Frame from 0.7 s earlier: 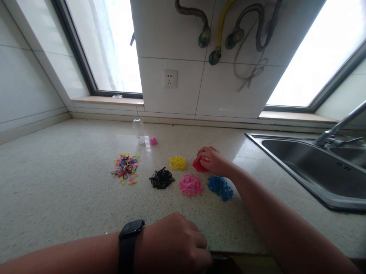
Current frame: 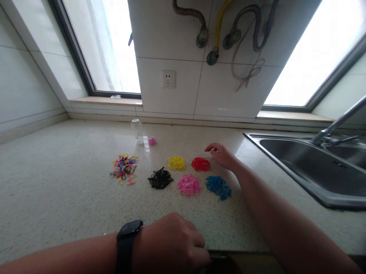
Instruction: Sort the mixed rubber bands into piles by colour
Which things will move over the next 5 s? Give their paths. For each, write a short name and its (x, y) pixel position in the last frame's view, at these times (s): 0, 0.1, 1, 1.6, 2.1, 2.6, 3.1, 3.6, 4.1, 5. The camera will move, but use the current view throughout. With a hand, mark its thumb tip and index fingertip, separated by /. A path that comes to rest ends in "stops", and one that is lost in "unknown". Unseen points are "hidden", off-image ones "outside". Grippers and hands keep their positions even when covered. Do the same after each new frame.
yellow rubber band: hidden hidden hidden hidden (140, 144) (174, 159) (174, 158) (173, 157) (176, 161) (175, 160)
left hand: (204, 271)/(193, 264) (202, 268)/(193, 263) (122, 149)/(124, 149) (119, 153)/(121, 150) (140, 145)/(139, 145) (175, 161)/(174, 163) (174, 158)/(172, 162) (174, 155)/(172, 159) (178, 159)/(175, 165) (176, 160)/(174, 166)

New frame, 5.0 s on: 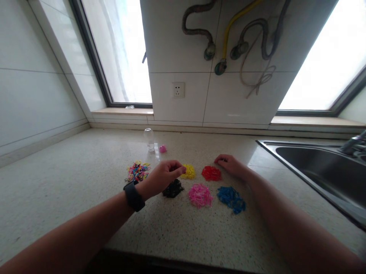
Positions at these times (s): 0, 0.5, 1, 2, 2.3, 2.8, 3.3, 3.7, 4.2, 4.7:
left hand: (186, 169)/(184, 175) (186, 168)/(185, 170) (187, 170)/(188, 169) (187, 169)/(188, 168) (187, 168)/(189, 168) (184, 164)/(186, 165) (184, 164)/(183, 166) (185, 167)/(184, 168) (180, 168)/(181, 167) (181, 169)/(182, 171)

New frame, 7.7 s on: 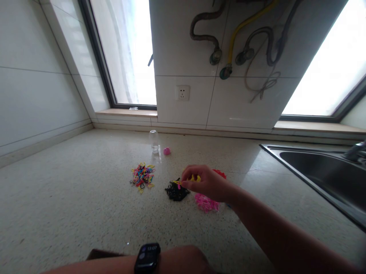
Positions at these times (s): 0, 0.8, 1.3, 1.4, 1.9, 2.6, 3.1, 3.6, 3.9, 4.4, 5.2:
yellow rubber band: (176, 182) (204, 185) (204, 191) (205, 189) (207, 181) (209, 183) (209, 182) (209, 182) (210, 181) (212, 175) (212, 176)
pink rubber band: (180, 186) (203, 190) (204, 198) (204, 200) (204, 198) (202, 198) (204, 200) (204, 200) (204, 200) (204, 201) (204, 203)
left hand: outside (206, 199)/(203, 191) (207, 199)/(203, 204) (207, 199)/(204, 205) (204, 198)/(204, 206) (201, 196)/(202, 206) (205, 199)/(202, 207) (203, 198)/(201, 206) (202, 198)/(200, 208) (203, 198)/(202, 211) (204, 199)/(204, 214)
right hand: (182, 185)/(183, 185) (206, 186)/(207, 188) (206, 193)/(208, 194) (207, 191)/(209, 191) (212, 181)/(213, 183) (213, 182)/(213, 185) (213, 181)/(214, 184) (213, 180)/(214, 183) (214, 180)/(216, 183) (216, 175)/(217, 180) (214, 177)/(215, 177)

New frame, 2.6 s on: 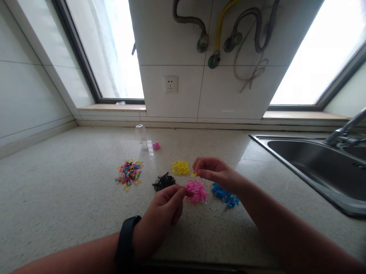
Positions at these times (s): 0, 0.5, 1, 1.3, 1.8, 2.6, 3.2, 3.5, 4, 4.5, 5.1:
yellow rubber band: (194, 175) (195, 174) (194, 174) (194, 173) (198, 167) (197, 167) (196, 168) (196, 163) (181, 160) hidden hidden
pink rubber band: (188, 190) (190, 192) (190, 192) (189, 192) (189, 193) (189, 195) (191, 200) (191, 202) (195, 204) (199, 208) (187, 193)
left hand: (186, 189)/(188, 199) (189, 191)/(188, 199) (188, 191)/(187, 199) (187, 190)/(186, 201) (187, 190)/(187, 203) (188, 192)/(189, 207) (192, 196)/(192, 209) (192, 197)/(193, 210) (193, 199)/(196, 211) (195, 200)/(196, 209) (186, 187)/(187, 198)
right hand: (197, 174)/(199, 177) (197, 173)/(199, 176) (198, 172)/(200, 175) (199, 171)/(201, 175) (201, 166)/(203, 171) (198, 168)/(200, 169) (196, 170)/(199, 170) (194, 164)/(195, 165) (182, 159)/(183, 160) (196, 152)/(194, 154) (214, 158)/(212, 159)

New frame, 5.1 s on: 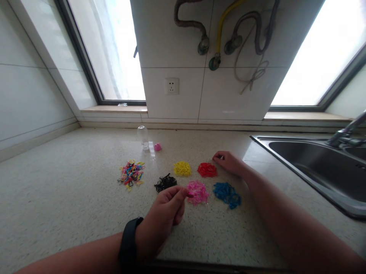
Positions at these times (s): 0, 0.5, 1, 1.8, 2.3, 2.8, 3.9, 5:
pink rubber band: (189, 193) (189, 179) (201, 201) hidden hidden hidden hidden hidden
left hand: (188, 188)/(190, 198) (187, 181)/(185, 188) (203, 203)/(196, 202) (202, 212)/(198, 211) outside/(206, 267) outside outside outside
right hand: (215, 158)/(214, 159) (215, 158)/(214, 159) (215, 160)/(214, 160) (216, 161)/(215, 160) (216, 160)/(215, 160) (217, 160)/(215, 158) (143, 164)/(145, 164) (141, 165)/(142, 165)

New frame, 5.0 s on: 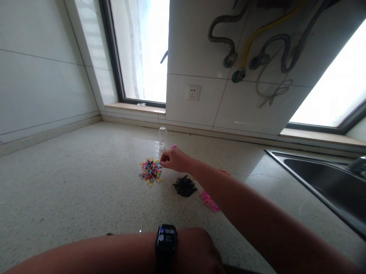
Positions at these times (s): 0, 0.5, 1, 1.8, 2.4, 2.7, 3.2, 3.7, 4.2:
blue rubber band: (160, 165) (215, 164) (234, 176) (248, 175) (255, 178) (251, 170) (253, 171) (239, 190) (246, 215)
right hand: (162, 164)/(162, 164) (217, 165)/(219, 164) (239, 177)/(239, 175) (249, 183)/(257, 178) (252, 180)/(261, 179) (251, 177)/(256, 172) (255, 170)/(253, 170) (243, 191)/(244, 193) (248, 218)/(250, 215)

